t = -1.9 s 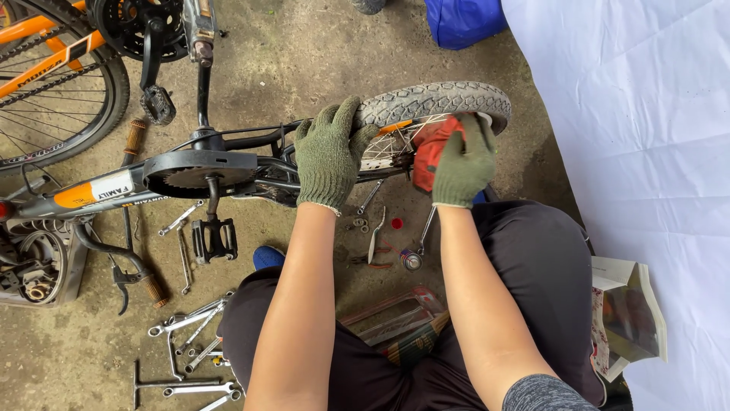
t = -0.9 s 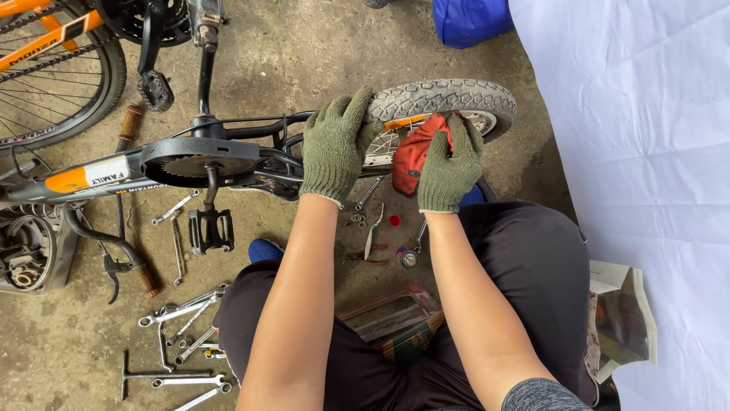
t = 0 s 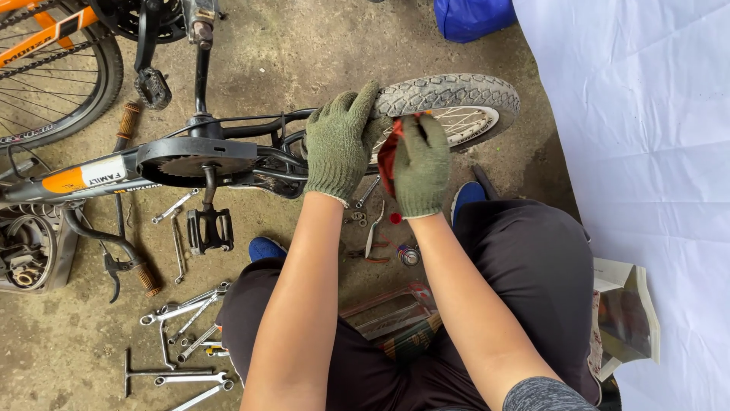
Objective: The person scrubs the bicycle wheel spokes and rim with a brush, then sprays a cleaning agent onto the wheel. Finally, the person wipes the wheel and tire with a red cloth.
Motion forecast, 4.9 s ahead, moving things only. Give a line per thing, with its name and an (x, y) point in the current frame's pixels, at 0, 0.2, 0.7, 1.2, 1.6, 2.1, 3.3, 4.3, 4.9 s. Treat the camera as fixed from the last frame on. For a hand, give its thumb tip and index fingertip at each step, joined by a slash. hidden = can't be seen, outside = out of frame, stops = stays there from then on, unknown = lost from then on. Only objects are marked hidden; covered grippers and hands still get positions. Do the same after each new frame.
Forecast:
red cloth: (391, 156) (406, 156) (398, 159) (390, 162) (419, 153) (392, 164) (381, 174) (420, 150) (400, 158)
left hand: (383, 124)/(376, 85) (386, 127)/(378, 88) (386, 126)/(378, 88) (392, 125)/(379, 89) (391, 128)/(381, 91) (390, 124)/(382, 88) (394, 127)/(383, 89) (369, 133)/(366, 88) (381, 126)/(374, 86)
right hand: (405, 131)/(404, 112) (418, 128)/(406, 113) (410, 127)/(422, 117) (413, 120)/(419, 119) (452, 119)/(465, 115) (410, 123)/(413, 124) (396, 133)/(399, 132) (456, 115)/(467, 115) (420, 115)/(432, 114)

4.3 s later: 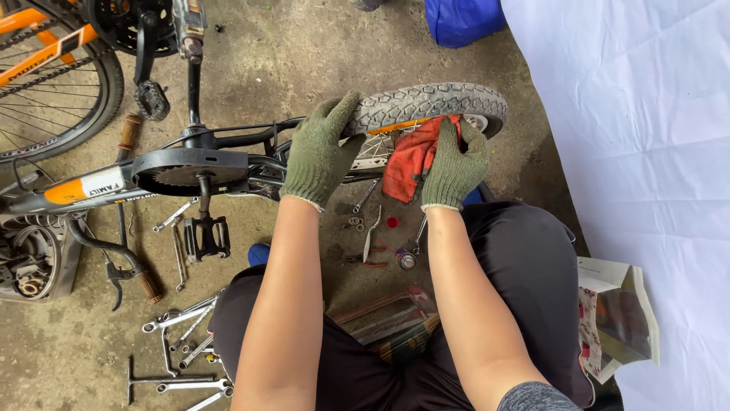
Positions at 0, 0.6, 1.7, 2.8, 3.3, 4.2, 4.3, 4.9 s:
red cloth: (413, 158) (393, 166) (380, 168) (411, 157) (383, 172) (392, 167) (415, 156) (389, 172)
left hand: (361, 142)/(357, 98) (373, 135)/(365, 96) (367, 130)/(359, 96) (375, 130)/(365, 95) (368, 135)/(351, 99) (372, 136)/(358, 101) stops
right hand: (447, 123)/(459, 122) (412, 124)/(424, 122) (395, 129)/(404, 126) (442, 118)/(455, 118) (400, 132)/(413, 128) (413, 128)/(427, 124) (451, 120)/(462, 121) (395, 132)/(409, 131)

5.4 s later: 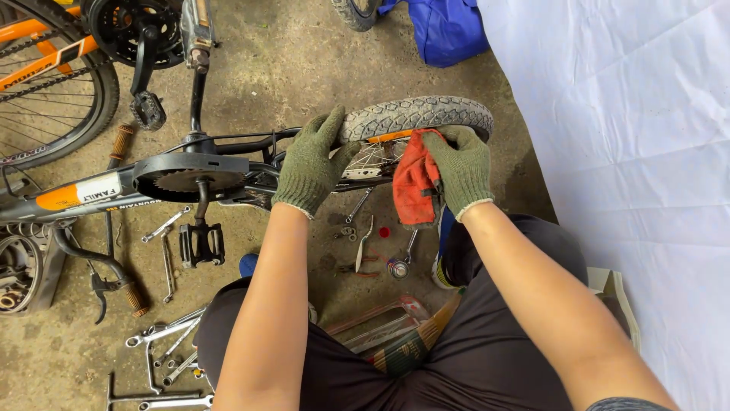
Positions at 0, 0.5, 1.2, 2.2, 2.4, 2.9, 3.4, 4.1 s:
red cloth: (415, 178) (366, 182) (395, 169) (399, 168) (377, 173) (397, 172) (361, 182) (366, 180)
right hand: (431, 138)/(430, 146) (372, 138)/(384, 137) (424, 129)/(434, 134) (431, 131)/(441, 133) (395, 136)/(406, 136) (420, 134)/(431, 136) (384, 135)/(381, 141) (382, 136)/(392, 140)

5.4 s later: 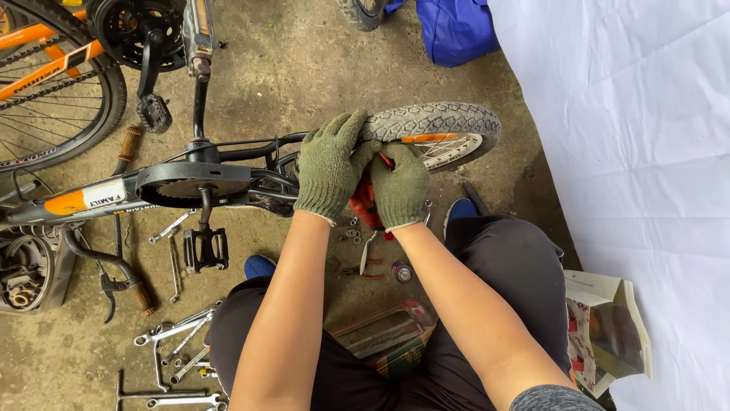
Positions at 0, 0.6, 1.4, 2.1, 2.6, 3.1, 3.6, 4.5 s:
red cloth: (366, 194) (405, 172) (417, 171) (409, 173) (368, 193) (430, 167) (373, 191) (372, 190)
right hand: (378, 153)/(379, 171) (433, 133)/(441, 135) (450, 133)/(463, 137) (438, 134)/(447, 137) (384, 147)/(386, 150) (469, 135)/(477, 136) (390, 143)/(394, 152) (385, 148)/(391, 150)

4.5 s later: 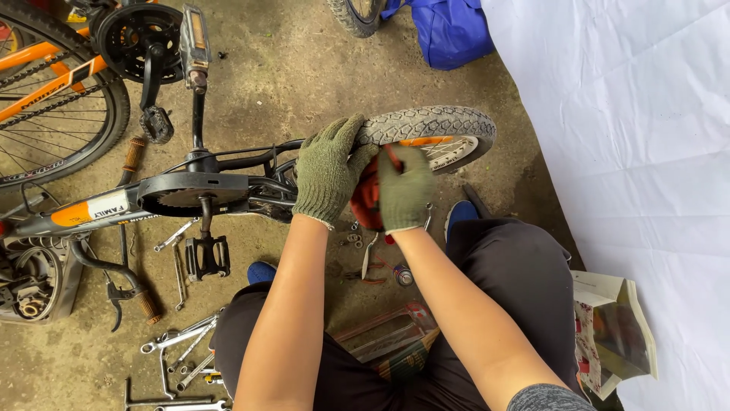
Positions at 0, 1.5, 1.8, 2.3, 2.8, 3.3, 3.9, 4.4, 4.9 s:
red cloth: (368, 192) (420, 172) (413, 173) (370, 191) (411, 173) (376, 182) (400, 172) (410, 174) (394, 174)
left hand: (375, 149)/(364, 118) (374, 149)/(362, 117) (373, 149)/(360, 118) (375, 149)/(363, 120) (358, 149)/(349, 119) (363, 148)/(355, 115) stops
right hand: (380, 150)/(386, 153) (453, 136)/(462, 137) (443, 136)/(449, 135) (372, 158)/(376, 158) (451, 144)/(438, 143) (383, 146)/(396, 145) (429, 133)/(438, 133) (437, 137)/(443, 138) (422, 133)/(431, 131)

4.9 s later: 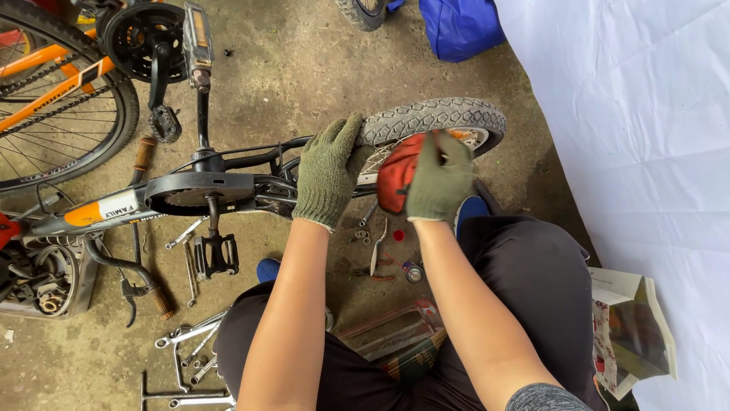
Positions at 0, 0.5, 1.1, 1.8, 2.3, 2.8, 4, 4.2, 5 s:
red cloth: (398, 174) (418, 171) (385, 179) (389, 173) (411, 173) (377, 186) (425, 172) (401, 171) (389, 182)
right hand: (426, 131)/(435, 129) (445, 132)/(456, 134) (413, 142)/(418, 145) (422, 134)/(430, 129) (444, 132)/(453, 133) (399, 135)/(412, 135) (454, 136)/(471, 132) (429, 136)/(445, 128) (396, 144)/(399, 147)

